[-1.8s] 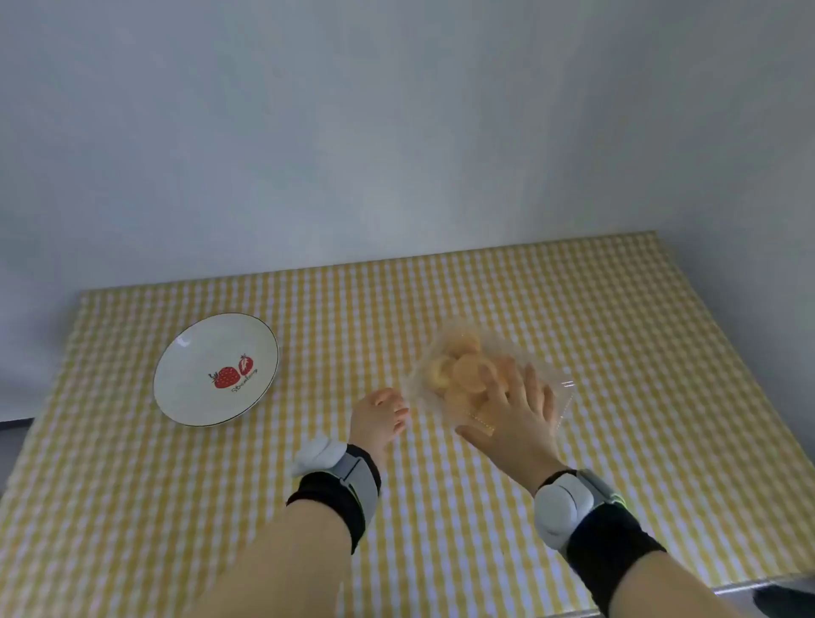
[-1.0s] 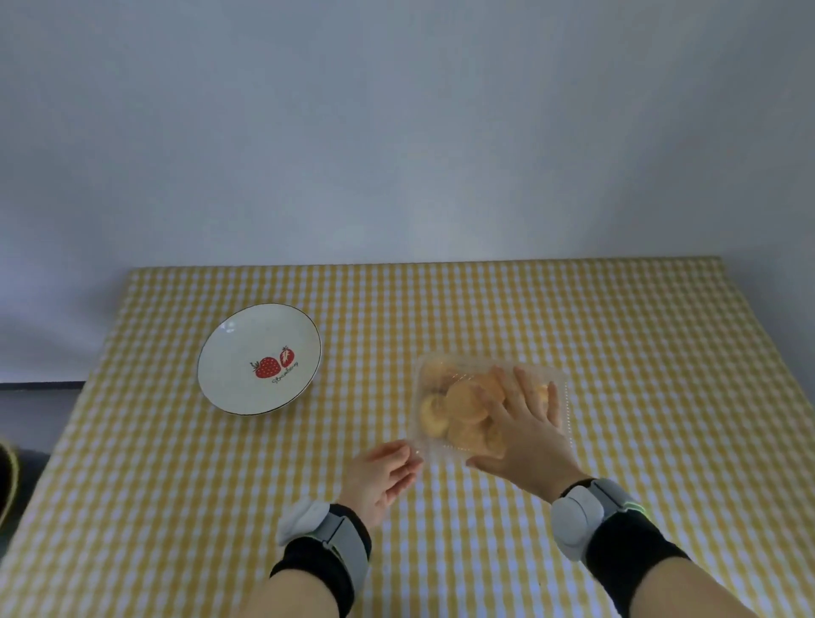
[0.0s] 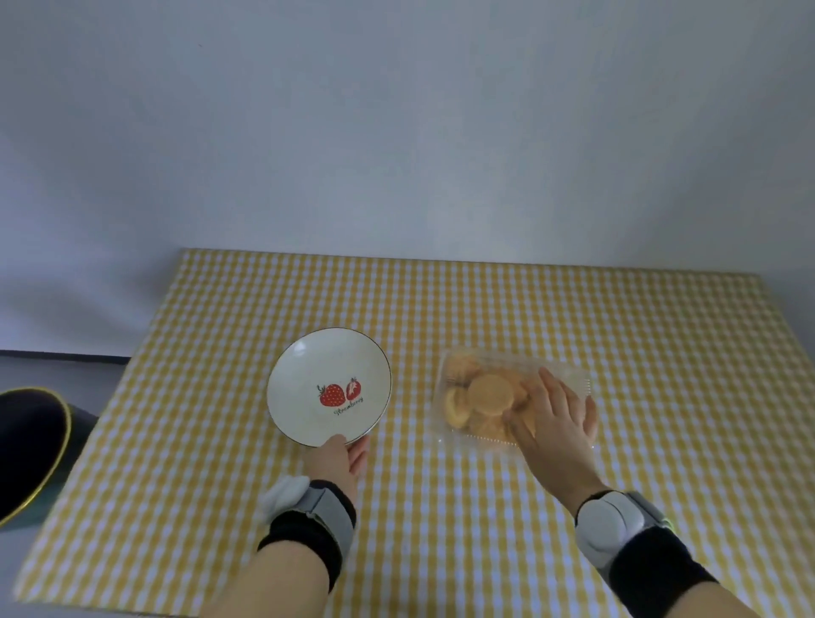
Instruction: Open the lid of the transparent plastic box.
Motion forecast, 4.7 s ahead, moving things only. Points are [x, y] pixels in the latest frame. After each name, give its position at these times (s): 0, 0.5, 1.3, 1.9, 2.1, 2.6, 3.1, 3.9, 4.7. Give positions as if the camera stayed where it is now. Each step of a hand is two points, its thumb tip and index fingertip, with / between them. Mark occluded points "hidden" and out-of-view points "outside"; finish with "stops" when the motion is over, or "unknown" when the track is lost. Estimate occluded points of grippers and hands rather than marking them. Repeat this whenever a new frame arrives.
transparent plastic clamshell box: [514, 401] [515, 405] [539, 398] [554, 382] [556, 381] [556, 381] [559, 384] [521, 401] [512, 405]
white plate with strawberry print: [330, 387] [348, 434] stops
small round yellowish cake: [456, 406] [456, 406] [474, 403] [498, 380] [499, 379] [496, 379] [493, 380] [469, 406] [463, 412]
left hand: [343, 446]/[349, 427] [428, 470]/[433, 476] [466, 434]/[472, 429] [496, 410]/[505, 405] [493, 406]/[503, 400] [494, 400]/[506, 398] [483, 409]/[496, 409] [460, 444]/[472, 447] [523, 455]/[521, 456]
right hand: [511, 405]/[523, 377] [500, 443]/[509, 395] [495, 440]/[503, 378] [497, 410]/[522, 345] [496, 403]/[524, 344] [496, 395]/[503, 375] [519, 372]/[528, 381] [554, 435]/[545, 371] [564, 456]/[566, 398]

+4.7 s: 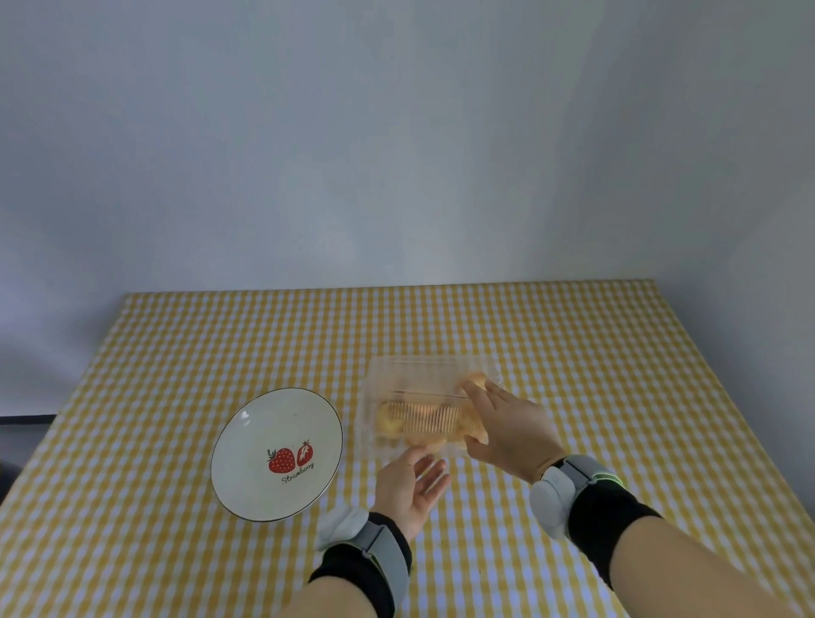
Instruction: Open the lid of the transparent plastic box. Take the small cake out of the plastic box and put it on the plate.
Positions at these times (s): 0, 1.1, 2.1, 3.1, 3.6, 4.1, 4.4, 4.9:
transparent plastic clamshell box: [429, 409] [430, 397] [427, 387] stops
small round golden cake: hidden [423, 414] [425, 409] [287, 411] [244, 435] [255, 424] stops
small round golden cake: hidden [468, 455] [467, 422] [347, 403] [285, 426] [292, 418] stops
left hand: [433, 452]/[433, 453] [391, 478]/[399, 493] [409, 409]/[416, 387] [287, 414]/[277, 398] [243, 435]/[236, 425] [252, 420]/[244, 410] [251, 436]/[244, 403] [284, 429]/[266, 382]
right hand: [470, 448]/[469, 394] [473, 377]/[478, 372] [470, 419]/[484, 412] [351, 400]/[370, 384] [290, 416]/[306, 403] [293, 424]/[308, 398] [304, 430]/[310, 400] [325, 418]/[332, 390]

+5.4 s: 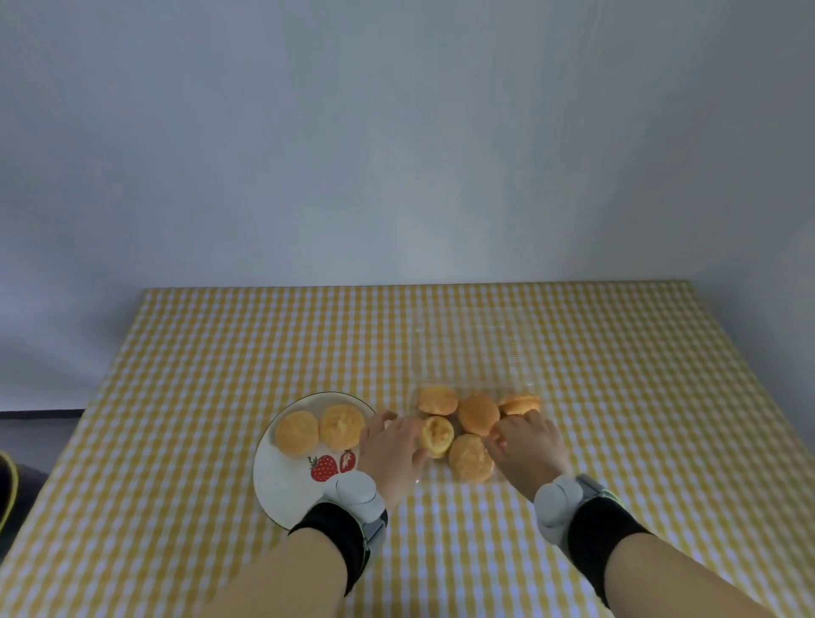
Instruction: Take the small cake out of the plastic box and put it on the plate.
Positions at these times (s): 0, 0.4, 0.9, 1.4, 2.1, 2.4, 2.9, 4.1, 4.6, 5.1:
small round golden cake: [471, 457] [468, 456] [465, 425] [428, 431] [352, 474] stops
small round golden cake: [478, 414] [478, 414] [478, 414] [478, 414] [468, 423] [469, 427] [374, 418] [316, 498] [313, 487] [314, 490]
left hand: [427, 443]/[424, 423] [439, 441]/[432, 419] [447, 404]/[446, 429] [422, 433]/[413, 426] [347, 472]/[336, 479] [335, 468]/[341, 483] [323, 426]/[339, 452] [317, 476]/[305, 466] [325, 494]/[308, 470] [334, 458]/[313, 424]
right hand: [485, 430]/[496, 442] [463, 461]/[484, 454] [460, 431]/[468, 407] [469, 401]/[476, 404] [461, 422]/[484, 412] [471, 423]/[480, 415] [374, 431]/[375, 407] [423, 432]/[416, 419] [461, 424]/[458, 406] [486, 407]/[485, 377]

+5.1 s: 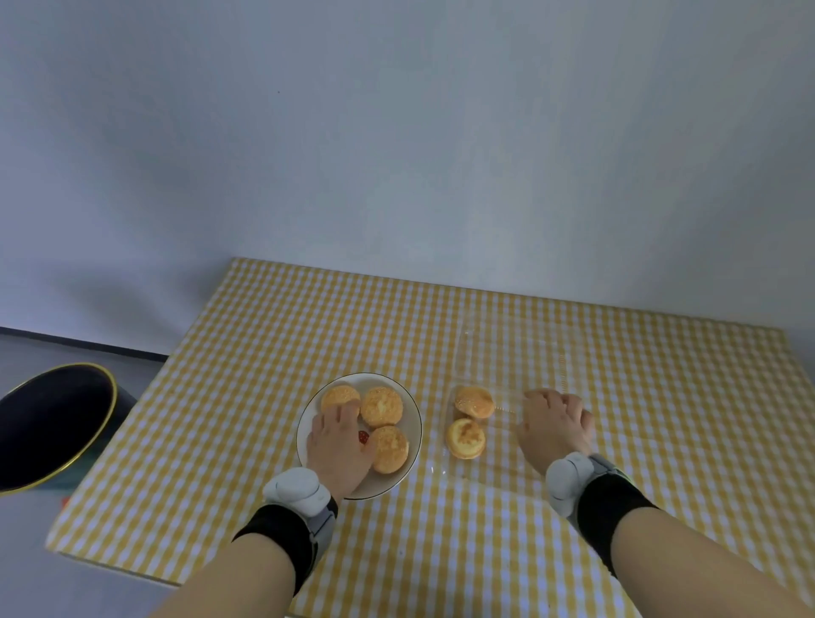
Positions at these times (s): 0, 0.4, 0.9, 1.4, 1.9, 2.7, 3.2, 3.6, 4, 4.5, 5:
small round golden cake: [474, 403] [467, 399] [419, 390] [328, 409] [320, 434] stops
small round golden cake: [556, 450] [556, 450] [556, 450] [556, 450] [556, 450] [556, 450] [556, 450] [561, 452] [554, 447] [344, 407] [334, 427]
small round golden cake: [559, 423] [559, 423] [559, 423] [559, 423] [559, 423] [559, 423] [559, 422] [580, 402] [570, 394] [419, 394] [373, 425]
left hand: [371, 433]/[357, 399] [377, 443]/[368, 407] [373, 424]/[362, 416] [319, 414]/[311, 410] [314, 433]/[305, 424] [414, 408]/[420, 394] [522, 443]/[520, 433] [565, 452]/[536, 442] [555, 456]/[538, 440] [348, 414]/[336, 408] [336, 426]/[328, 423]
right hand: [524, 417]/[528, 388] [470, 409]/[479, 388] [418, 383]/[428, 373] [355, 389]/[368, 396] [429, 398]/[430, 416] [570, 422]/[571, 403] [567, 425]/[565, 408] [589, 403]/[591, 395] [578, 392]/[583, 384] [422, 397]/[424, 385] [368, 446]/[382, 433]

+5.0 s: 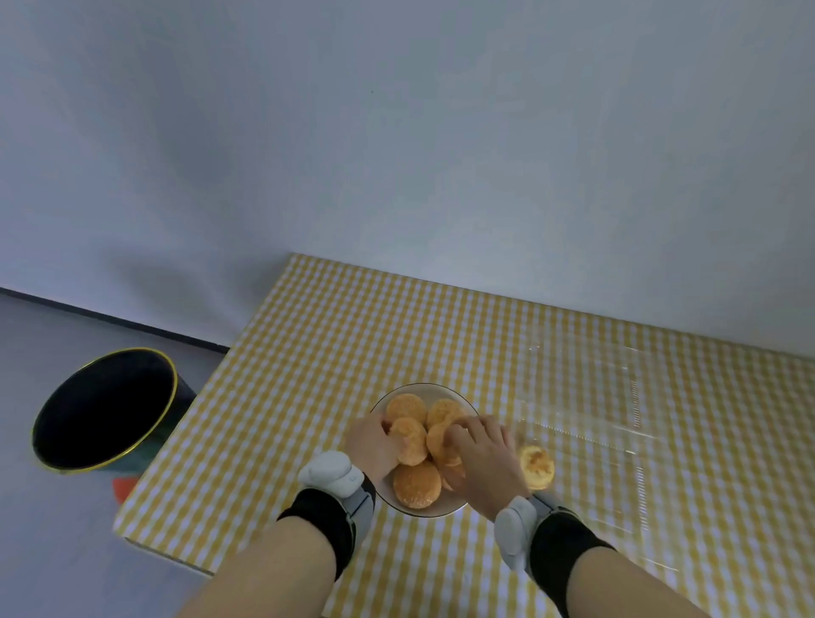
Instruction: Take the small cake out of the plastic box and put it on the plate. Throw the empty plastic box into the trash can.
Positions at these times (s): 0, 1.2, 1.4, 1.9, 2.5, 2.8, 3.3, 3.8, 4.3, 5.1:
transparent plastic clamshell box: [591, 433] [591, 433] [591, 433] [591, 433] [591, 433] [591, 433] [591, 433] [604, 425] [562, 397] [237, 358]
small round yellowish cake: [535, 468] [530, 465] [530, 472] [502, 416] [427, 430] stops
left hand: [407, 439]/[401, 437] [403, 420]/[387, 400] [396, 422]/[381, 403] [383, 412]/[369, 396] [368, 417]/[355, 400] [387, 407]/[376, 392] [525, 391]/[518, 387] [553, 364]/[527, 378] [507, 344]/[482, 349] [127, 353]/[134, 365]
right hand: [441, 464]/[453, 451] [521, 473]/[544, 453] [526, 489]/[548, 461] [501, 412]/[508, 406] [431, 464]/[431, 439] [436, 459]/[440, 425] [654, 424]/[688, 427] [685, 405]/[669, 411] [639, 375]/[628, 379] [238, 324]/[269, 325]

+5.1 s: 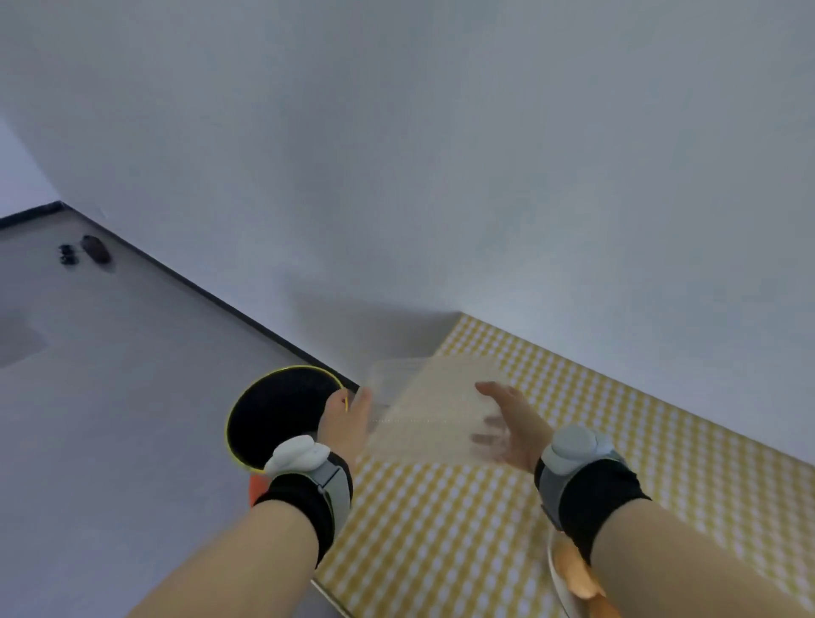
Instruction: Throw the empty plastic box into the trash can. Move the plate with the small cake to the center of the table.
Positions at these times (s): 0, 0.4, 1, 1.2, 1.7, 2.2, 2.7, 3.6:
transparent plastic clamshell box: [436, 412] [318, 394] [302, 413] [303, 412] [295, 414] [295, 414] [295, 414] hidden
white plate with strawberry print: [588, 580] [588, 580] [588, 580] [588, 580] [588, 580] [588, 580] [611, 578] [753, 506]
small round golden cake: [608, 527] [608, 527] [608, 527] [608, 527] [608, 527] [608, 527] [596, 521] [742, 454]
small round golden cake: [672, 554] [672, 554] [672, 554] [672, 554] [672, 554] [672, 554] [666, 555] [814, 489]
small round golden cake: outside outside outside outside outside outside outside [758, 526]
small round golden cake: [594, 579] [594, 579] [594, 579] [594, 579] [594, 579] [594, 579] [582, 567] [726, 471]
small round golden cake: [623, 573] [623, 573] [623, 573] [623, 573] [623, 573] [623, 573] [613, 568] [758, 478]
small round golden cake: [706, 613] [706, 613] [706, 613] [706, 613] [706, 613] [706, 613] [693, 611] outside
small round yellowish cake: [657, 575] [657, 575] [657, 575] [657, 575] [657, 575] [657, 575] [644, 566] [793, 488]
left hand: [373, 386]/[367, 396] [295, 379]/[307, 383] [264, 407]/[262, 398] [262, 402]/[262, 391] [374, 378]/[370, 361] [582, 502]/[558, 477] [561, 589]/[570, 587] [703, 479]/[715, 479]
right hand: [472, 385]/[483, 390] [293, 371]/[349, 372] [287, 402]/[305, 390] [290, 399]/[308, 386] [423, 386]/[444, 374] [734, 532]/[720, 519] outside outside

